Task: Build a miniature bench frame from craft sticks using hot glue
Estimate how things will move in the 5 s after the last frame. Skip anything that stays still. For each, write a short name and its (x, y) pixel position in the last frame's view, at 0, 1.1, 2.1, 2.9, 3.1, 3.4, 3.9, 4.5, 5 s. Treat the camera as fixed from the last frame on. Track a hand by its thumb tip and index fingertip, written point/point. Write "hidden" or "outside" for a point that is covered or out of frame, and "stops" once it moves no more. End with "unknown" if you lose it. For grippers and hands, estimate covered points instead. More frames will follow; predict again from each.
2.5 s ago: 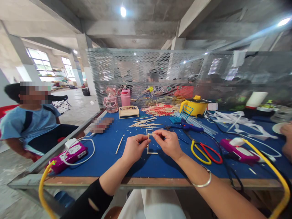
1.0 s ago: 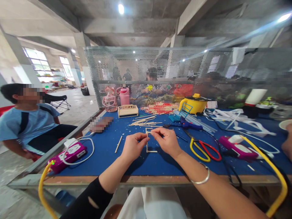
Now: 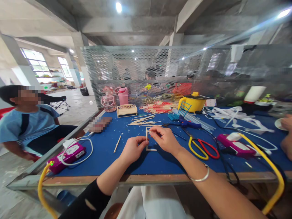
glued craft stick frame: (147, 138) (156, 141) (155, 141) (147, 140) (146, 140) (159, 141) (149, 140) stops
left hand: (148, 141)/(150, 143) (153, 142)/(153, 143) (156, 143)/(155, 138) (146, 128)/(149, 121) (140, 128)/(140, 122) (159, 137)/(161, 134) (127, 143)/(132, 141) (146, 164)/(150, 160) (140, 166)/(148, 163)
right hand: (151, 133)/(149, 133) (164, 145)/(164, 145) (163, 145)/(162, 145) (163, 147)/(162, 146) (163, 146)/(162, 146) (163, 147)/(163, 146) (172, 145)/(165, 140) (163, 147)/(163, 148) (168, 142)/(164, 141)

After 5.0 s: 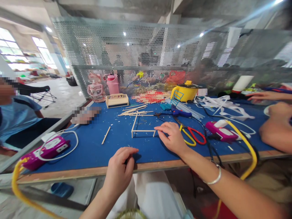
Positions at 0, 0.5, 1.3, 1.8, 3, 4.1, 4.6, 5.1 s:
left hand: (129, 156)/(138, 152) (128, 156)/(137, 152) (130, 139)/(133, 128) (129, 139)/(133, 128) (128, 139)/(133, 129) (129, 140)/(133, 129) (126, 138)/(125, 124) (130, 136)/(127, 134)
right hand: (159, 131)/(154, 130) (158, 131)/(153, 131) (158, 132)/(153, 132) (158, 132)/(153, 132) (158, 132)/(153, 132) (161, 131)/(156, 126) (164, 130)/(161, 123) (149, 115)/(143, 113)

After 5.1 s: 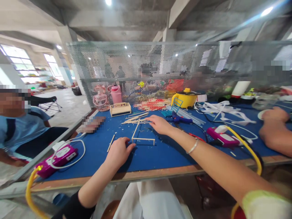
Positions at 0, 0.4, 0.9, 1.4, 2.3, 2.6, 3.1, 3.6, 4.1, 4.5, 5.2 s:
glued craft stick frame: (137, 138) (132, 136) (138, 126) (138, 127) (138, 127) (138, 127) (138, 127) (139, 127) (137, 127) (137, 126) (130, 128)
left hand: (134, 143)/(131, 142) (129, 137)/(130, 140) (130, 128)/(130, 130) (125, 128)/(128, 123) (127, 125)/(128, 121) (133, 141)/(124, 125) (136, 134)/(131, 120) (134, 129)/(131, 121) (133, 143)/(129, 139) (130, 144)/(129, 137) (130, 140)/(130, 139)
right hand: (151, 123)/(145, 121) (143, 120)/(140, 120) (157, 125)/(155, 126) (159, 130)/(156, 124) (158, 132)/(156, 127) (159, 132)/(156, 126) (158, 129)/(156, 129) (158, 129)/(157, 130) (158, 129)/(155, 127) (157, 129)/(155, 128) (136, 123)/(132, 121)

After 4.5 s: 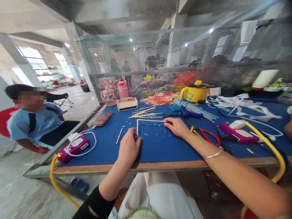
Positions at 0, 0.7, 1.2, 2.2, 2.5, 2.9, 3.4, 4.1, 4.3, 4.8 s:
glued craft stick frame: (145, 120) (138, 122) (137, 122) (137, 122) (137, 122) (137, 123) (137, 123) (137, 120) stops
left hand: (138, 137)/(137, 131) (137, 133)/(137, 133) (136, 132)/(136, 132) (135, 133)/(135, 136) (135, 133)/(136, 136) (135, 133)/(136, 136) (135, 133)/(135, 136) (136, 133)/(135, 135) (135, 135)/(134, 133) (131, 138)/(131, 133)
right hand: (165, 123)/(163, 122) (144, 118)/(139, 115) (140, 120)/(136, 120) (140, 121)/(135, 120) (140, 120)/(136, 120) (140, 120)/(135, 120) (140, 121)/(135, 120) (138, 131)/(133, 133) stops

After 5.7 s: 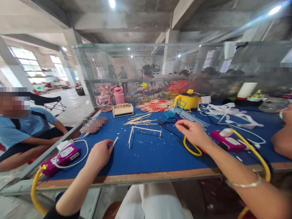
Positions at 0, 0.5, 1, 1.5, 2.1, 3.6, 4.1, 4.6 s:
long wooden craft stick: (115, 142) (120, 141) (120, 141) (119, 143) (116, 146) (157, 143) (173, 131) (161, 130)
left hand: (111, 145)/(112, 144) (118, 146)/(117, 147) (118, 145)/(117, 146) (115, 142)/(115, 142) (112, 141)/(111, 140) (159, 140)/(155, 136) (146, 119)/(145, 118) (139, 126)/(137, 123)
right hand: (177, 127)/(175, 127) (144, 119)/(142, 121) (149, 112)/(147, 112) (164, 140)/(166, 141) (163, 146)/(165, 149) (165, 142)/(163, 139) (170, 124)/(167, 125) (162, 130)/(162, 132)

